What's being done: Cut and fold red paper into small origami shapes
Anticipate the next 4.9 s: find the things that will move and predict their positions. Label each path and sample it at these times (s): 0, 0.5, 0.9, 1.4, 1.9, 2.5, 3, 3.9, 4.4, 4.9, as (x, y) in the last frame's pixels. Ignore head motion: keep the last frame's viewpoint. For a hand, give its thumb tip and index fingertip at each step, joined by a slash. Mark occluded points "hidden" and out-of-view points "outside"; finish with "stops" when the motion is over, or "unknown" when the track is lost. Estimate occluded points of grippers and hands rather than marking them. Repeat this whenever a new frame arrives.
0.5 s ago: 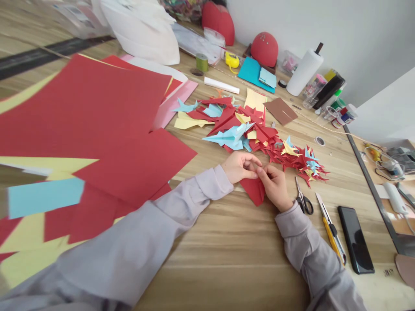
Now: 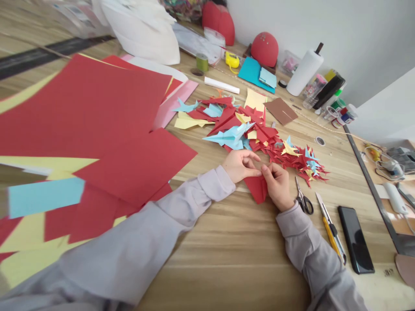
small folded red paper: (257, 187) (258, 182) (260, 180) (258, 182) (256, 179) (258, 175) (258, 174) (248, 180) (248, 179) (247, 184)
left hand: (264, 175)/(260, 162) (265, 168)/(257, 156) (261, 158)/(258, 154) (264, 175)/(262, 164) (261, 169)/(259, 159) (259, 162)/(262, 153) (256, 154)/(260, 149) (260, 169)/(259, 159) (261, 166)/(257, 160) (262, 172)/(260, 164)
right hand: (262, 166)/(269, 180) (266, 163)/(272, 177) (269, 162)/(275, 176) (264, 164)/(269, 177) (259, 167)/(261, 175) (264, 164)/(263, 172) (265, 165)/(266, 174) (251, 175)/(260, 182) (255, 171)/(255, 178) (252, 176)/(261, 186)

